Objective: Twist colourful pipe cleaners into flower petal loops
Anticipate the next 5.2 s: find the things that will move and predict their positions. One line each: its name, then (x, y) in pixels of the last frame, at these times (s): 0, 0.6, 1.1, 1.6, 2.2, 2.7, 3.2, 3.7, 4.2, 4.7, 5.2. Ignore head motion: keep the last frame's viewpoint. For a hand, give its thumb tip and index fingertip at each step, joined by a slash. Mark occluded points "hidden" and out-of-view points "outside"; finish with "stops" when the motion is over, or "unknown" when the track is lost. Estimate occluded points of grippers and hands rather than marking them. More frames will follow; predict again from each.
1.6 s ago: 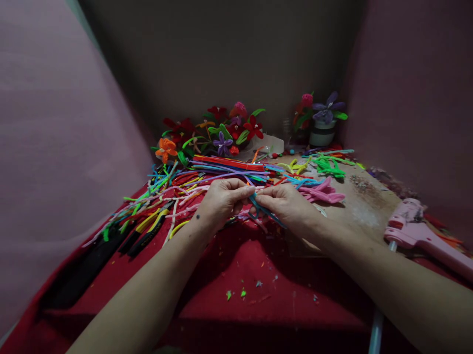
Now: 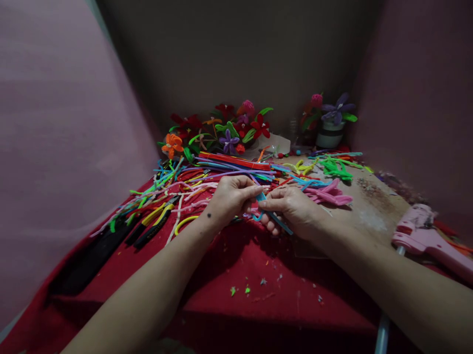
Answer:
blue pipe cleaner petal: (265, 204) (265, 197) (264, 198) (264, 195) (261, 199) (259, 196) (262, 197) (258, 195) (258, 197) (261, 198) (261, 199)
left hand: (267, 190)/(260, 199) (263, 196)/(261, 200) (261, 202)/(263, 200) (263, 199)/(263, 200) (265, 203)/(262, 198) (259, 205)/(261, 193) (261, 200)/(260, 183) (263, 202)/(257, 186) (266, 205)/(259, 189) (262, 190)/(259, 195) (261, 190)/(258, 195)
right hand: (258, 205)/(264, 211) (260, 202)/(265, 203) (261, 207)/(265, 208) (263, 204)/(267, 203) (266, 206)/(267, 209) (264, 204)/(263, 208) (260, 199)/(264, 199) (259, 201)/(264, 207) (257, 205)/(266, 210) (261, 204)/(270, 210) (258, 207)/(267, 216)

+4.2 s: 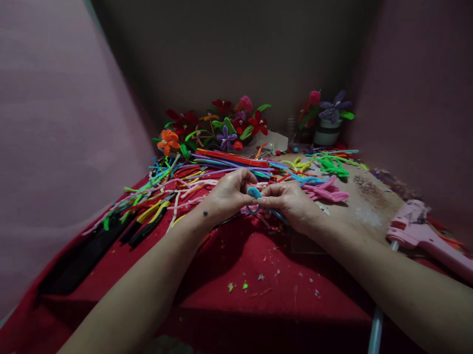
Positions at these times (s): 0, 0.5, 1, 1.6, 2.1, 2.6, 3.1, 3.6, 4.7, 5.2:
blue pipe cleaner petal: (256, 194) (259, 194) (259, 196) (271, 183) (277, 177) (273, 179) stops
left hand: (264, 202)/(257, 186) (260, 187)/(257, 192) (259, 187)/(256, 192) (263, 190)/(254, 203) (272, 191)/(269, 191) (278, 189)/(272, 187) (265, 194)/(264, 200) (268, 188)/(270, 193) (262, 192)/(260, 197) (267, 188)/(266, 203)
right hand: (256, 202)/(264, 207) (259, 200)/(268, 207) (256, 203)/(266, 212) (264, 186)/(271, 192) (272, 175)/(279, 182) (269, 181)/(274, 187) (269, 189)/(278, 198) (266, 182)/(272, 188) (268, 186)/(276, 195) (268, 184)/(272, 192)

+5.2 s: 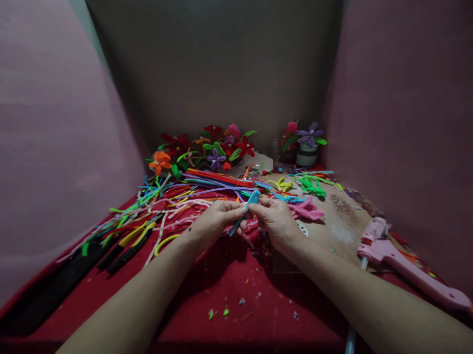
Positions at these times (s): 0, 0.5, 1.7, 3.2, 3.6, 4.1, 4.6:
blue pipe cleaner petal: (251, 202) (253, 202) (257, 203) (253, 209) (252, 207) (252, 207) (274, 191)
left hand: (248, 210)/(248, 224) (249, 219)/(247, 229) (250, 216)/(250, 223) (253, 222)/(246, 228) (251, 219)/(243, 227) (248, 219)/(242, 225) (269, 192)/(265, 197)
right hand: (250, 206)/(253, 214) (245, 208)/(246, 214) (250, 204)/(254, 212) (249, 202)/(252, 205) (256, 195)/(255, 204) (248, 201)/(249, 211) (233, 236)/(236, 244)

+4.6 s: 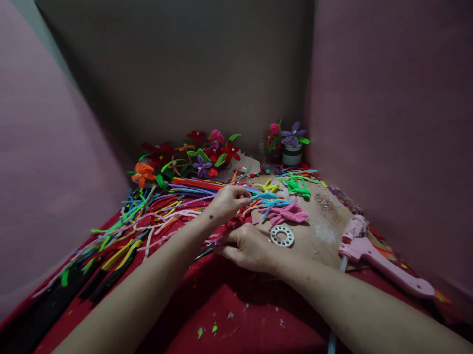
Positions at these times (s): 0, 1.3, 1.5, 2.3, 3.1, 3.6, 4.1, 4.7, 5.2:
blue pipe cleaner: hidden hidden hidden hidden hidden hidden (233, 200) (242, 93) (193, 188)
blue pipe cleaner: hidden hidden hidden hidden hidden hidden (220, 208) (213, 128) (191, 193)
bundle of multicoloured straight pipe cleaners: (205, 187) (205, 187) (209, 189) (208, 192) (208, 198) (204, 200) (195, 198) stops
left hand: (254, 200)/(251, 205) (207, 188)/(211, 189) (209, 185)/(215, 182) (202, 202)/(208, 197) (200, 203)/(203, 199) (221, 213)/(223, 192) (213, 205)/(221, 198) (209, 204)/(219, 195) (218, 206)/(223, 195)
right hand: (220, 250)/(224, 257) (221, 251)/(231, 258) (222, 249)/(232, 257) (223, 248)/(232, 257) (251, 206)/(254, 200) (245, 212)/(244, 219) (263, 197)/(269, 207) (349, 134)/(344, 139) (237, 199)/(240, 204)

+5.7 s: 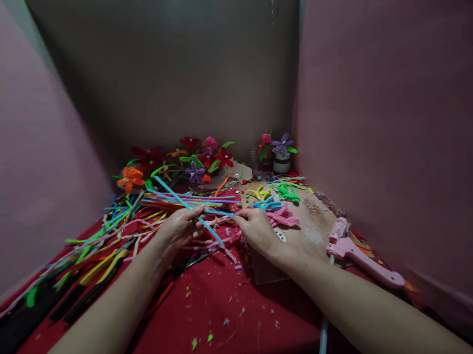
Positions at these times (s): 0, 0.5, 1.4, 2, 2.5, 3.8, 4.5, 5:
blue pipe cleaner: (207, 210) (213, 201) (225, 206) (233, 221) (229, 220) (233, 211) (210, 210) (209, 208)
blue pipe cleaner: (191, 209) (199, 218) (158, 256) stops
left hand: (207, 209)/(208, 212) (213, 214)/(206, 228) (198, 204)/(199, 205) (222, 218)/(228, 225) (224, 219)/(227, 224) (235, 232)/(237, 234) (218, 218)/(221, 223) (224, 223)/(226, 227)
right hand: (234, 217)/(237, 229) (248, 202)/(246, 212) (244, 211)/(244, 215) (224, 224)/(223, 214) (230, 217)/(231, 228) (234, 251)/(233, 262) (227, 230)/(222, 236) (225, 229)/(228, 237)

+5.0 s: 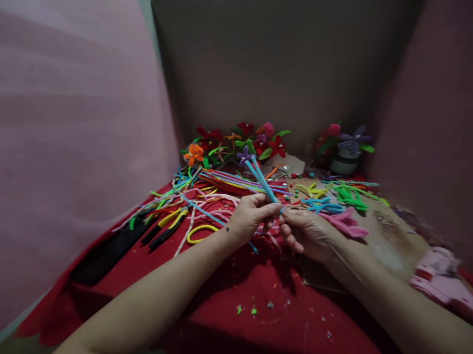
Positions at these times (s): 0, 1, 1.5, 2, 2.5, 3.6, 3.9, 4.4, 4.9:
blue pipe cleaner: (268, 189) (270, 195) (272, 201) (274, 203) (274, 204) (280, 214) (271, 218) (278, 210) (278, 211)
left hand: (284, 206)/(282, 212) (279, 202)/(273, 207) (279, 203)/(271, 209) (281, 205)/(272, 212) (281, 204)/(274, 211) (279, 222)/(279, 227) (278, 220)/(272, 225) (284, 214)/(288, 211) (284, 217)/(276, 222)
right hand: (280, 214)/(281, 222) (277, 216)/(280, 224) (279, 215)/(278, 221) (280, 217)/(279, 222) (278, 217)/(279, 222) (281, 222)/(286, 231) (283, 223)/(282, 231) (285, 212)/(288, 220) (286, 221)/(284, 229)

